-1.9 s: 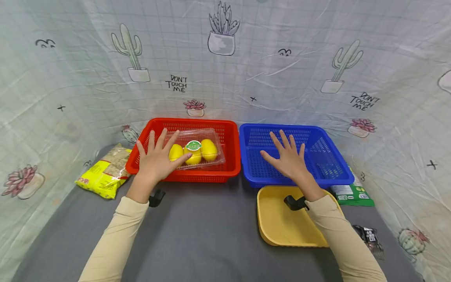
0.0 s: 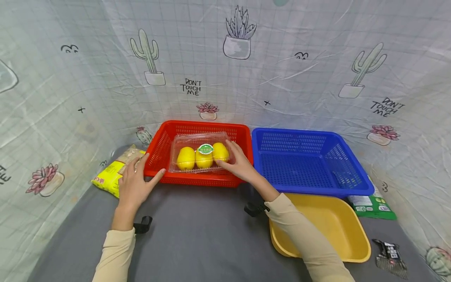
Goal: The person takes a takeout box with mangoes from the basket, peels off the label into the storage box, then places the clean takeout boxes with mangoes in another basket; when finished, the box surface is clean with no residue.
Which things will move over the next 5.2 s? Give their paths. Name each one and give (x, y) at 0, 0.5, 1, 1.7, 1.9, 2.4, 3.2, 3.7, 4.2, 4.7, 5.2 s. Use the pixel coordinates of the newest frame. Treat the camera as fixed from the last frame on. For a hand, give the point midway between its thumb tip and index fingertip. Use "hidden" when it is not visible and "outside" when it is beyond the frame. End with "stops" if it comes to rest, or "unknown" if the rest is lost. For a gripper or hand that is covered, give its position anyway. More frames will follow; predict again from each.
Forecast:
clear plastic takeout box of mangoes: (203, 153) (203, 153) (202, 153) (201, 154) (201, 153) (198, 154) (197, 152) (199, 149) (199, 145) (200, 144) (203, 145)
round green and white label sticker: (206, 149) (206, 149) (205, 149) (203, 150) (204, 149) (200, 151) (200, 148) (202, 146) (203, 141) (205, 140) (207, 140)
right hand: (220, 151) (219, 152) (219, 150) (217, 152) (217, 150) (217, 152) (216, 151) (219, 149) (222, 145) (225, 143) (228, 143)

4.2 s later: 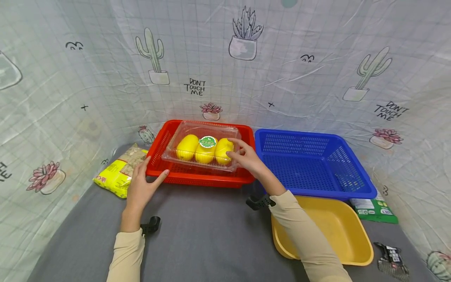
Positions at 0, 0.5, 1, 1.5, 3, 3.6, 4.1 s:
clear plastic takeout box of mangoes: (204, 146) (205, 144) (208, 145) (205, 147) (208, 164) (210, 178) (211, 193)
round green and white label sticker: (208, 142) (210, 140) (212, 140) (209, 143) (214, 160) (217, 174) (218, 189)
left hand: (155, 164) (154, 163) (162, 159) (168, 159) (169, 181) (168, 195) (165, 211)
right hand: (226, 146) (229, 144) (233, 144) (233, 145) (246, 160) (250, 174) (251, 191)

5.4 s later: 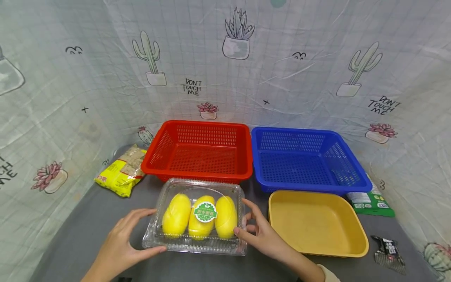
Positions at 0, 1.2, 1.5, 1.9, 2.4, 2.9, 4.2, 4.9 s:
left hand: (159, 230) (164, 225) (163, 225) (160, 217) (169, 210) (171, 206) stops
right hand: (236, 214) (232, 210) (232, 211) (236, 211) (230, 209) (215, 206) (203, 203) (203, 205)

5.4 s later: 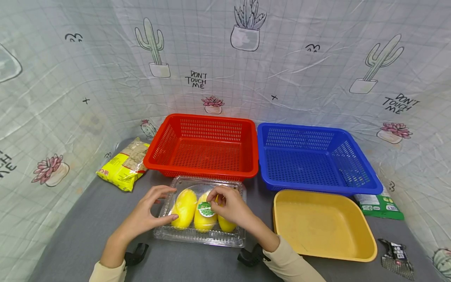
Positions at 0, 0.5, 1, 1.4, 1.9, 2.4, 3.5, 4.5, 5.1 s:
round green and white label sticker: (206, 209) (208, 209) (212, 205) (223, 205) (240, 205) (255, 207) (291, 215) (301, 227) (301, 227)
right hand: (209, 205) (210, 202) (216, 198) (226, 199) (244, 199) (260, 202) (296, 210) (311, 218) (319, 208)

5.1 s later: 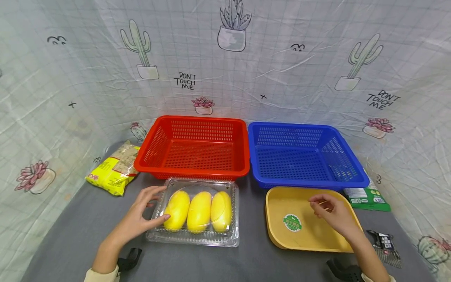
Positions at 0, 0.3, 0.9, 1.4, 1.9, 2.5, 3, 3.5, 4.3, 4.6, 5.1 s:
clear plastic takeout box of mangoes: (197, 211) (197, 211) (197, 211) (197, 212) (198, 217) (199, 223) (209, 218) (221, 208) (249, 193) (259, 186) (276, 178)
left hand: (165, 202) (164, 199) (164, 197) (164, 200) (164, 204) (163, 204) (167, 198) (180, 189) (208, 176) (216, 171) (232, 166)
right hand: (309, 203) (317, 196) (329, 183) stops

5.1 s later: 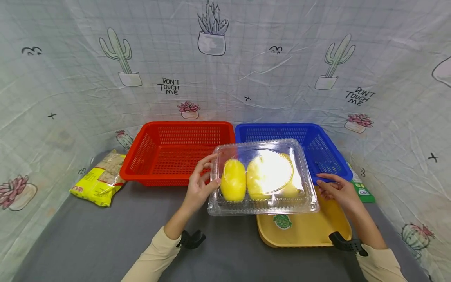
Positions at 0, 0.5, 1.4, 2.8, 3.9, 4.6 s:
clear plastic takeout box of mangoes: (261, 177) (272, 160) (281, 146) (290, 150) (294, 158) (294, 159)
left hand: (217, 168) (228, 156) (244, 140) (268, 139) (272, 149) (268, 146)

